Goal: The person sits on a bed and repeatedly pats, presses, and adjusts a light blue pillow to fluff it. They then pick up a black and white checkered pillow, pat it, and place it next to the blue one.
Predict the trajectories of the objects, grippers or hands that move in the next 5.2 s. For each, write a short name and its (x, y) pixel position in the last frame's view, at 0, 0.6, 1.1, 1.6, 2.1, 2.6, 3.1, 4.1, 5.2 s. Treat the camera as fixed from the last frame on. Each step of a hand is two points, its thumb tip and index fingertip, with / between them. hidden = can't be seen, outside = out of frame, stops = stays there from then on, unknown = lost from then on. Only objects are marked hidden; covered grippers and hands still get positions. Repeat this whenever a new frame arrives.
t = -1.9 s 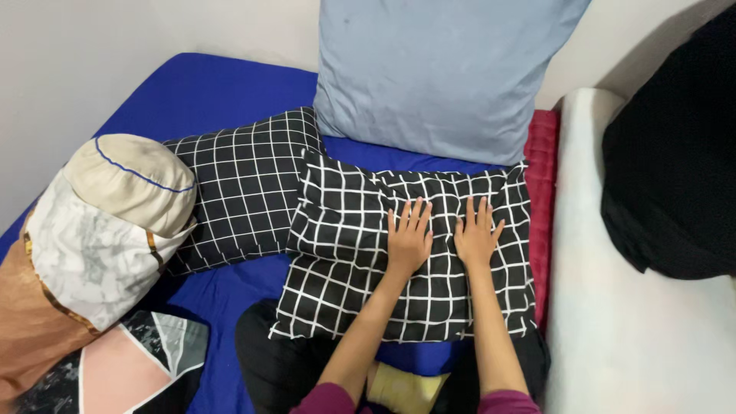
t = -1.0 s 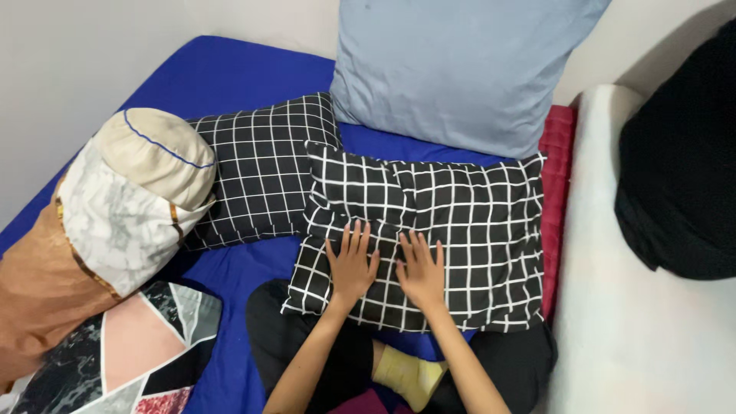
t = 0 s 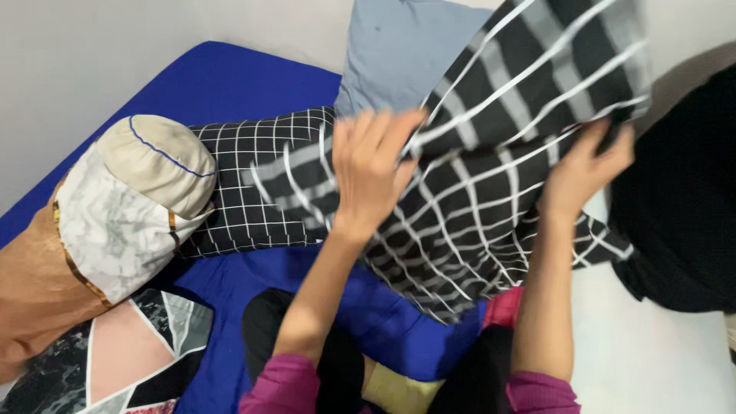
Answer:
black and white wide-checkered pillow: (483, 173) (417, 221) (425, 218) (372, 239) (381, 247) (468, 158) (446, 267) (439, 276) (444, 286)
left hand: (418, 155)/(420, 116) (392, 178)/(362, 151) (393, 186)/(372, 168) (342, 201)/(317, 184) (366, 225)/(344, 203) (434, 168)/(435, 151) (397, 257)/(391, 240) (471, 229)/(468, 199) (373, 259)/(360, 234)
right hand: (592, 120)/(594, 106) (489, 225)/(494, 224) (448, 276)/(457, 267) (397, 174)/(381, 147) (383, 174)/(375, 172) (534, 147)/(530, 133) (452, 289)/(460, 284) (501, 229)/(522, 208) (394, 285)/(411, 253)

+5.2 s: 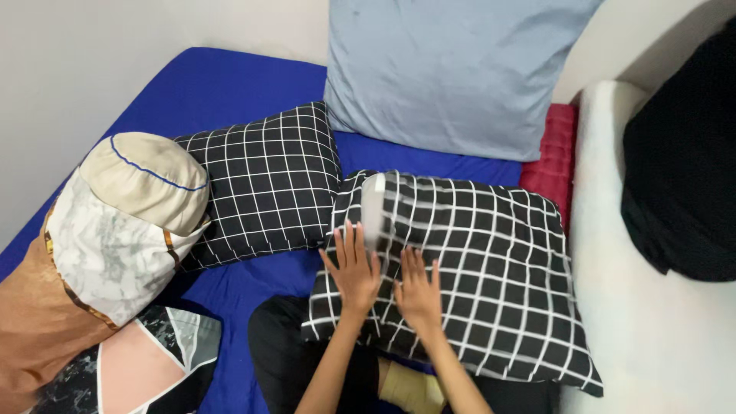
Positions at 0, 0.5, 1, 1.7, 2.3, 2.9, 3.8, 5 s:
black and white wide-checkered pillow: (451, 274) (449, 274) (451, 272) (453, 278) (450, 280) (453, 231) (446, 250) (430, 245)
left hand: (376, 252)/(360, 227) (386, 214)/(368, 189) (366, 202)/(355, 193) (389, 202)/(393, 195) (394, 226)/(394, 196) (363, 206)/(388, 173) (422, 236)/(418, 209) (473, 236)/(469, 210)
right hand: (399, 276)/(413, 243) (415, 212)/(431, 184) (383, 221)/(401, 215) (396, 245)/(391, 236) (463, 230)/(478, 199) (482, 243)/(492, 193) (448, 227)/(471, 182) (554, 232)/(556, 217)

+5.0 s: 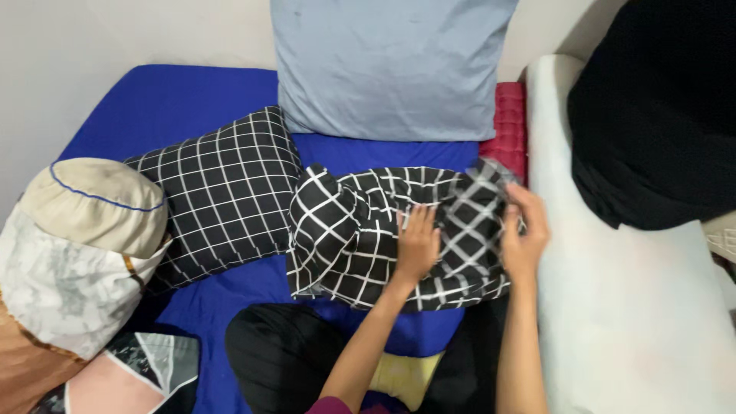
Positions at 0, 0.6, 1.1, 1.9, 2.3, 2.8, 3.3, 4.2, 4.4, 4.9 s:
black and white wide-checkered pillow: (400, 237) (420, 222) (375, 235) (392, 242) (409, 187) (402, 216) (400, 226) (373, 217) (373, 224) (377, 232)
left hand: (440, 223)/(433, 198) (426, 186)/(410, 190) (276, 191)/(270, 175) (358, 196)/(341, 185) (287, 122)/(274, 119) (356, 140)/(341, 113) (379, 195)/(367, 171) (256, 206)/(252, 183) (240, 197)/(235, 180) (342, 218)/(337, 193)
right hand: (513, 208)/(513, 194) (536, 189)/(525, 196) (392, 198)/(402, 197) (457, 209)/(503, 191) (484, 134)/(562, 103) (418, 198)/(446, 172) (475, 216)/(509, 167) (356, 228)/(380, 192) (354, 241)/(363, 212) (385, 179)/(397, 145)

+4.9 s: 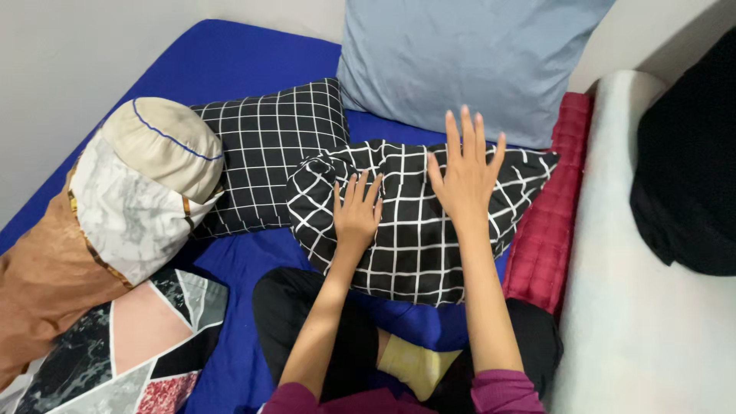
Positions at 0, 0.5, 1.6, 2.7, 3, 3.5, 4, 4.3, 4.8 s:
black and white wide-checkered pillow: (412, 219) (412, 226) (421, 208) (453, 213) (457, 219) (462, 220) (482, 179) (443, 211) (434, 198)
left hand: (379, 199)/(377, 174) (411, 198)/(411, 171) (405, 153)/(397, 157) (454, 175)/(447, 148) (444, 180)/(450, 153) (381, 230)/(365, 203) (341, 106)/(324, 99) (378, 89)/(364, 70) (429, 210)/(432, 183)
right hand: (430, 167)/(449, 134) (439, 186)/(465, 151) (515, 185)/(544, 172) (463, 198)/(493, 166) (458, 206)/(490, 168) (440, 204)/(456, 170) (641, 173)/(658, 168) (567, 172)/(597, 174) (438, 215)/(450, 188)

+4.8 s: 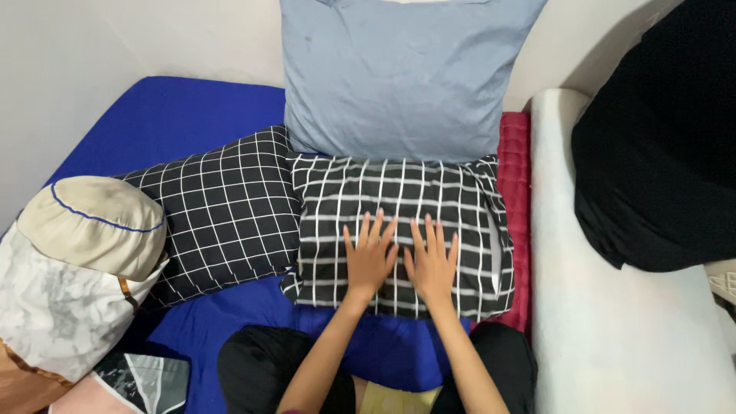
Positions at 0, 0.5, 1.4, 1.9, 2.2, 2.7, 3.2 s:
black and white wide-checkered pillow: (400, 235) (404, 230) (401, 231) (423, 201) (411, 241) (423, 258) (423, 217)
left hand: (397, 247)/(396, 220) (399, 228)/(390, 201) (386, 299)/(382, 259) (366, 191)/(375, 179) (348, 180)/(357, 165) (375, 229)/(364, 212) (355, 123)/(334, 124)
right hand: (407, 251)/(415, 223) (417, 240)/(433, 211) (431, 309)/(424, 272) (486, 192)/(478, 171) (468, 200)/(467, 167) (457, 230)/(467, 220) (492, 128)/(505, 124)

